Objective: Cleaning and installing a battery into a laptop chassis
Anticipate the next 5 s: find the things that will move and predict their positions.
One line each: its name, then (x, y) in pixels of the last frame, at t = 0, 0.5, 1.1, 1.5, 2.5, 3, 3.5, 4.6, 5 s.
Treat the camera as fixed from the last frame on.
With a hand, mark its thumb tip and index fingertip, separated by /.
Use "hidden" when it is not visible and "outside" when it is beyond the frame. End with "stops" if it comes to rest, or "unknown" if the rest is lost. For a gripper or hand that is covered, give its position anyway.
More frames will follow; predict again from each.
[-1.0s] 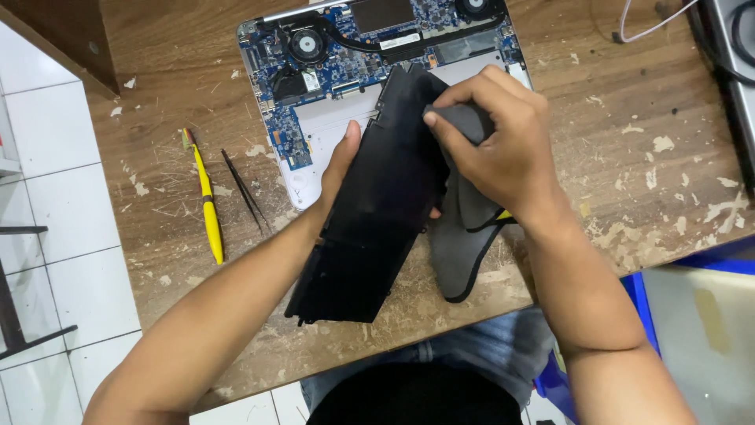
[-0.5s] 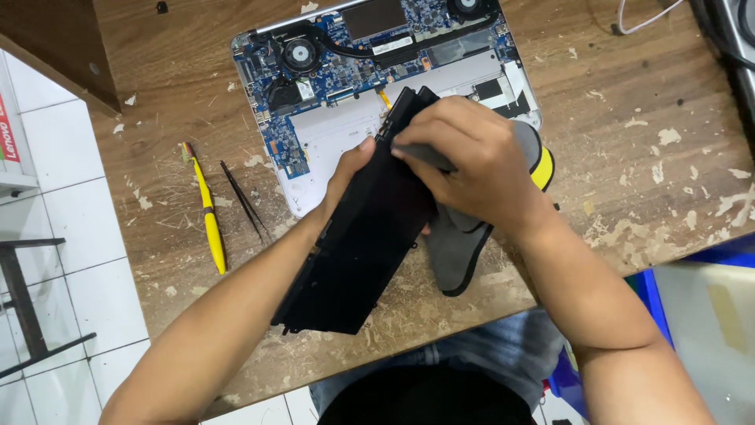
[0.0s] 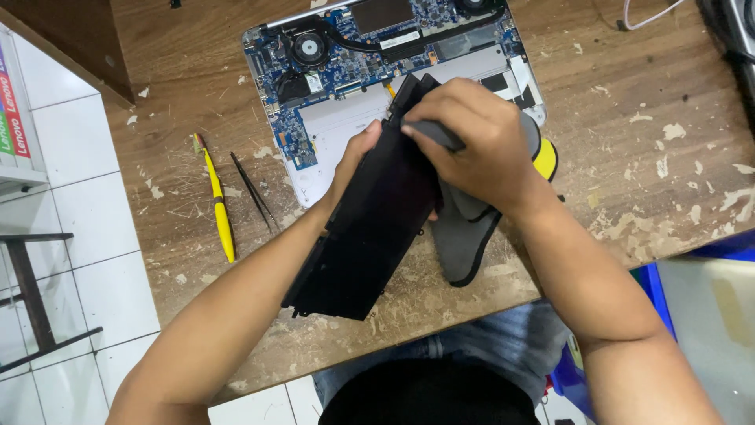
black laptop battery: (370, 203) (373, 205) (374, 202) (371, 202) (371, 182) (375, 191) (377, 209) (379, 199) (375, 196)
gray and yellow cleaning cloth: (481, 191) (480, 191) (487, 193) (481, 187) (474, 189) (468, 176) (473, 180) (469, 179) (475, 182)
left hand: (376, 125)/(435, 187) (379, 124)/(437, 173) (378, 125)/(434, 177) (372, 127)/(436, 161) (329, 115)/(404, 107) (352, 119)/(431, 128) (383, 128)/(426, 137) (380, 122)/(412, 151) (369, 129)/(436, 153)
right hand: (401, 122)/(411, 117) (415, 100)/(424, 96) (390, 144)/(401, 140) (429, 90)/(450, 89) (410, 142)/(416, 135) (432, 95)/(438, 90) (384, 158)/(386, 153) (387, 151)/(388, 147) (415, 118)/(421, 114)

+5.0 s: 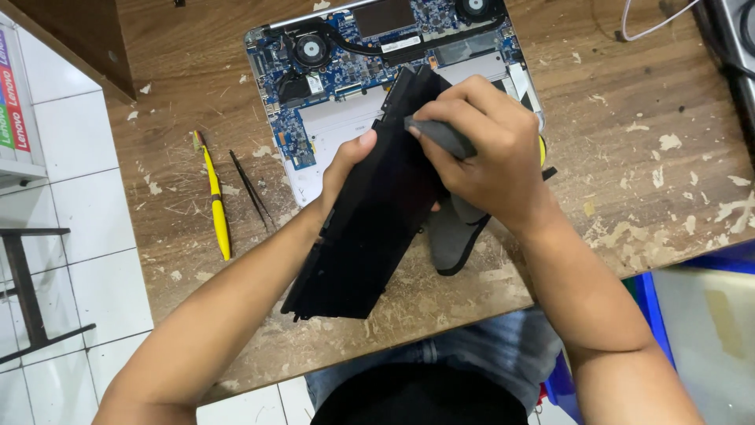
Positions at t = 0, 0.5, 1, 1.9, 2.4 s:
black laptop battery: (373, 198) (365, 210) (368, 207) (362, 178) (360, 201)
left hand: (369, 132)/(434, 157) (383, 137)/(430, 168) (381, 136)/(440, 164) (329, 107)/(413, 123) (366, 121)/(441, 159)
right hand: (414, 121)/(420, 117) (420, 117)/(424, 113) (435, 100)/(439, 101) (417, 120)/(421, 111) (430, 103)/(435, 100)

